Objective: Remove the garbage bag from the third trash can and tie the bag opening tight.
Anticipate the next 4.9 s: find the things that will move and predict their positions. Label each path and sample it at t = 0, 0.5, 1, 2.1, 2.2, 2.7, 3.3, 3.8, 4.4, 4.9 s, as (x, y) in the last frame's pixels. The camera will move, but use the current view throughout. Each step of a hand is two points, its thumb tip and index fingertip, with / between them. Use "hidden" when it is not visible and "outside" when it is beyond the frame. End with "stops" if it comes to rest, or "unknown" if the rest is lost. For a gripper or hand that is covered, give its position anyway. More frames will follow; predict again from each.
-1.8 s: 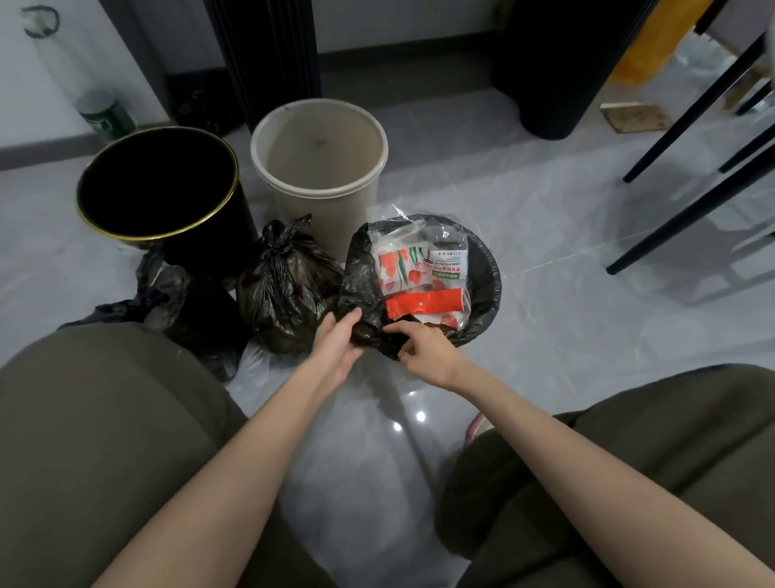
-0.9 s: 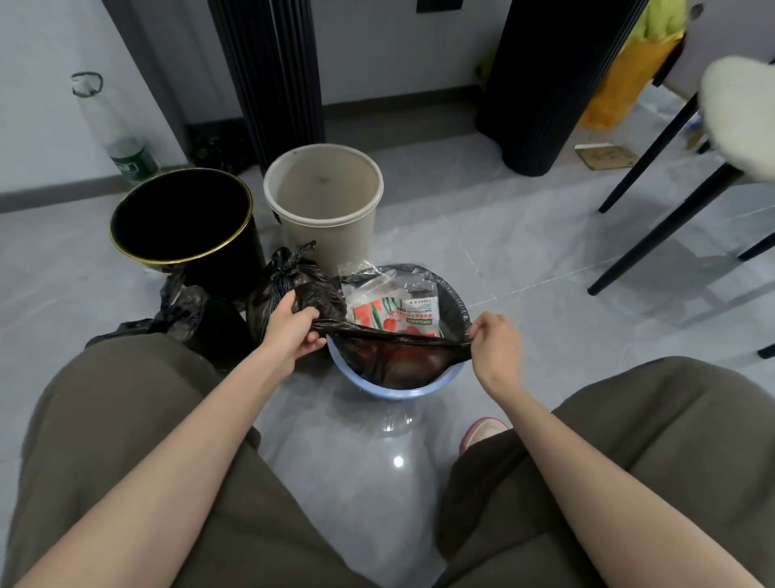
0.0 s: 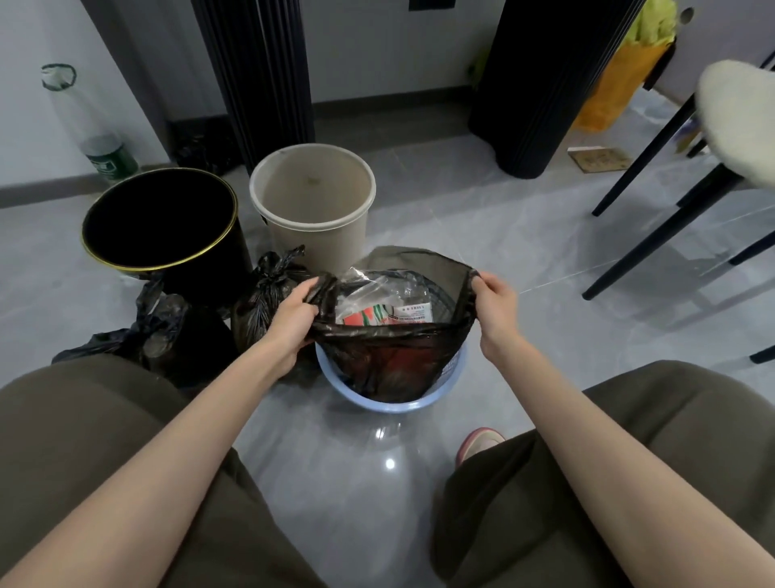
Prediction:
black garbage bag with red and white wrappers: (394, 333) (386, 327) (377, 314) (361, 323) (360, 322) (361, 316) (364, 330) (378, 332) (387, 334) (391, 335)
left hand: (315, 315)/(330, 276) (328, 293)/(307, 293) (269, 269)/(282, 267) (258, 260)/(273, 249) (259, 258)/(274, 247) (258, 258)/(271, 247) (251, 261)/(272, 253) (252, 262)/(267, 253) (281, 324)/(288, 333) (285, 306)/(271, 332)
right hand: (470, 284)/(460, 282) (418, 300)/(437, 265) (489, 298)/(484, 306) (372, 335)/(354, 330) (372, 336)/(355, 328) (408, 296)/(405, 263) (303, 350)/(319, 245) (306, 325)/(313, 330) (324, 330)/(319, 338) (324, 330)/(327, 330)

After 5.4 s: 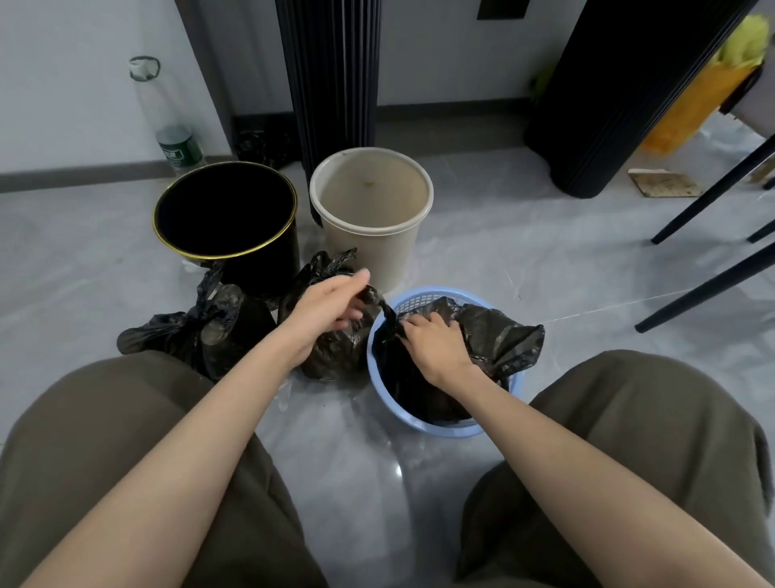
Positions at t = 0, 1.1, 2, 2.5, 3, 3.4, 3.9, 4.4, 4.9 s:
black garbage bag with red and white wrappers: (458, 352) (494, 327) (566, 263) (532, 277) (454, 391) (445, 420) (440, 416) (445, 420) (446, 420)
blue plastic mesh trash can: (444, 363) (444, 359) (501, 228) (508, 246) (516, 265) stops
left hand: (367, 269)/(376, 289) (411, 333)/(400, 344) (454, 257)/(468, 259) (460, 241)/(462, 241) (393, 294)/(397, 280) (426, 344)/(367, 247) (355, 340)/(364, 338) (370, 316)/(391, 322) (400, 331)/(393, 357)
right hand: (404, 337)/(400, 322) (526, 241)/(524, 247) (726, 193)/(698, 186) (658, 185)/(632, 189) (456, 268)/(448, 297) (409, 351)/(421, 354) (388, 374)/(399, 366) (389, 370)/(392, 355) (399, 371)/(401, 358)

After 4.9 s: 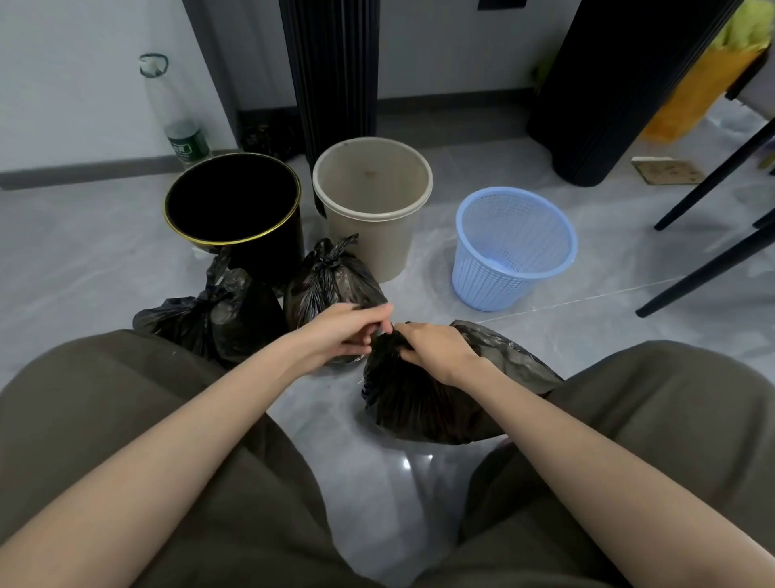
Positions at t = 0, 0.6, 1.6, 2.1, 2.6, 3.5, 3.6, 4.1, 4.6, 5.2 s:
black garbage bag with red and white wrappers: (442, 390) (420, 387) (406, 383) (372, 388) (367, 381) (368, 384) (369, 381) (375, 393) (378, 394) (391, 400)
left hand: (397, 305)/(390, 329) (366, 281)/(385, 280) (446, 349)/(434, 335) (414, 337)/(408, 342) (395, 336)/(401, 337) (415, 351)/(409, 346) (410, 350)/(404, 345) (410, 358)/(402, 363) (411, 364)/(404, 361) (375, 336)/(390, 320)
right hand: (399, 347)/(400, 335) (428, 365)/(391, 317) (426, 329)/(425, 340) (464, 310)/(453, 304) (436, 339)/(439, 345) (433, 322)/(443, 330) (427, 331)/(442, 353) (429, 326)/(424, 345) (425, 343)/(411, 339) (427, 344)/(428, 330)

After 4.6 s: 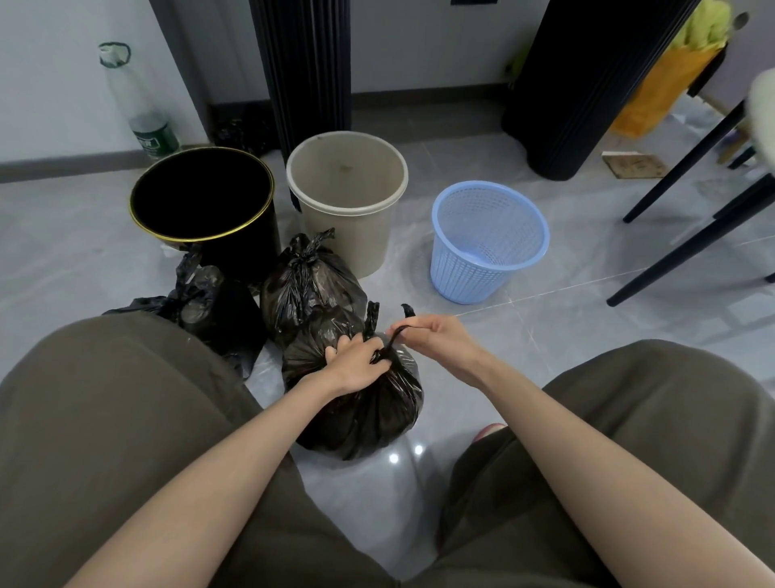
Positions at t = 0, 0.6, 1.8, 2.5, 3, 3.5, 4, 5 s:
black garbage bag with red and white wrappers: (355, 388) (369, 394) (368, 394) (366, 399) (363, 397) (370, 399) (347, 412) (386, 391)
left hand: (388, 357)/(382, 355) (351, 330)/(366, 314) (355, 330)/(349, 340) (381, 354)/(368, 351) (352, 330)/(348, 348) (366, 345)/(367, 357) (375, 339)/(374, 332) (363, 348)/(365, 350)
right hand: (401, 336)/(387, 332) (403, 337)/(404, 323) (375, 332)/(373, 333) (371, 336)/(368, 335) (376, 345)/(369, 355) (381, 336)/(371, 345) (353, 365)/(353, 377) (386, 357)/(411, 363)

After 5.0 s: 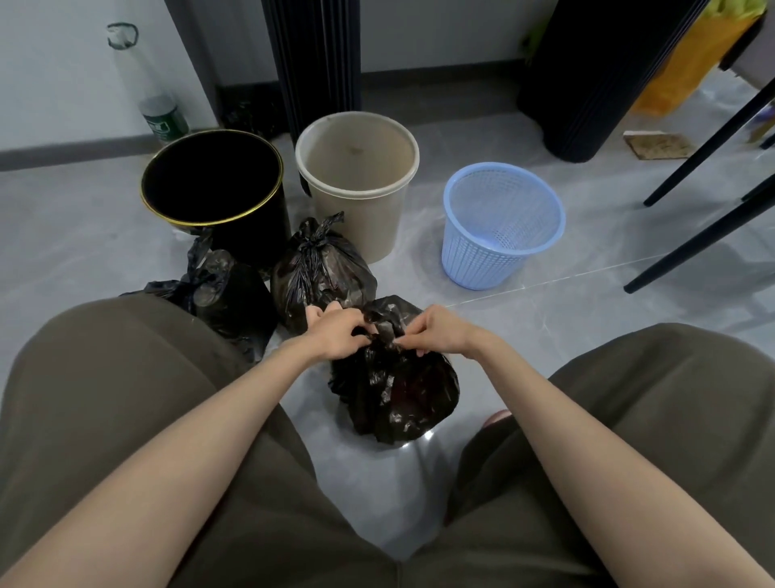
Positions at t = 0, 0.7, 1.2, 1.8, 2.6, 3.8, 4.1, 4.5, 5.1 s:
black garbage bag with red and white wrappers: (395, 376) (391, 372) (386, 381) (380, 371) (392, 393) (382, 391) (380, 402) (390, 384) (397, 404)
left hand: (372, 333)/(375, 334) (379, 311)/(393, 291) (381, 319)/(376, 323) (317, 315)/(318, 321) (350, 321)/(349, 326) (371, 333)/(384, 338) (361, 332)/(373, 329) (363, 374)/(360, 364) (381, 336)/(387, 338)
right hand: (395, 342)/(421, 348) (414, 318)/(397, 315) (403, 327)/(392, 324) (432, 341)/(430, 346) (443, 335)/(437, 338) (377, 359)/(368, 359) (382, 342)/(376, 353) (390, 339)/(383, 344) (389, 357)/(402, 369)

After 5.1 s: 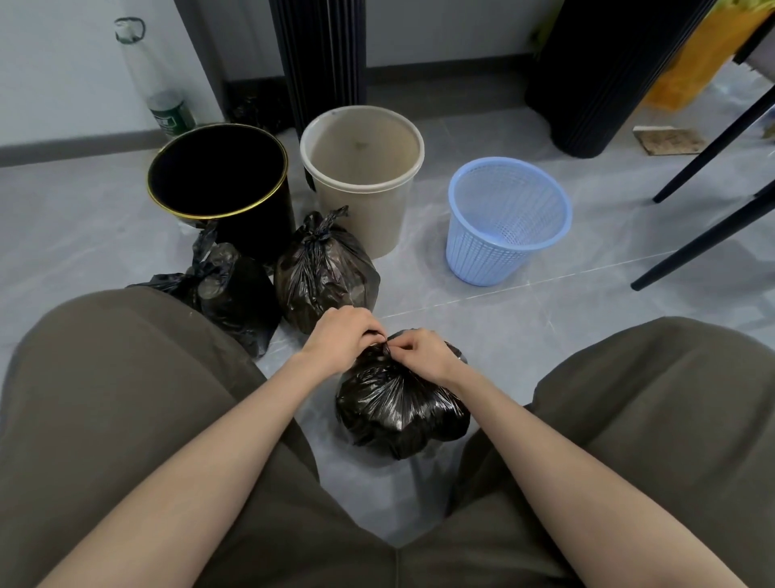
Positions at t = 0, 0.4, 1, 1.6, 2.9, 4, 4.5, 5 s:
black garbage bag with red and white wrappers: (400, 398) (392, 388) (397, 377) (396, 387) (398, 356) (381, 368) (381, 369) (375, 379)
left hand: (384, 329)/(389, 332) (385, 319)/(378, 318) (383, 358)/(372, 366) (356, 313)/(421, 303) (395, 307)/(399, 303) (358, 341)/(367, 356) (357, 339)/(362, 352) (361, 350)/(365, 358)
right hand: (392, 351)/(404, 363) (385, 338)/(383, 354) (392, 340)/(405, 337) (408, 349)/(401, 349) (407, 306)/(406, 295) (410, 338)/(410, 339) (412, 348)/(414, 350) (381, 378)/(384, 366)

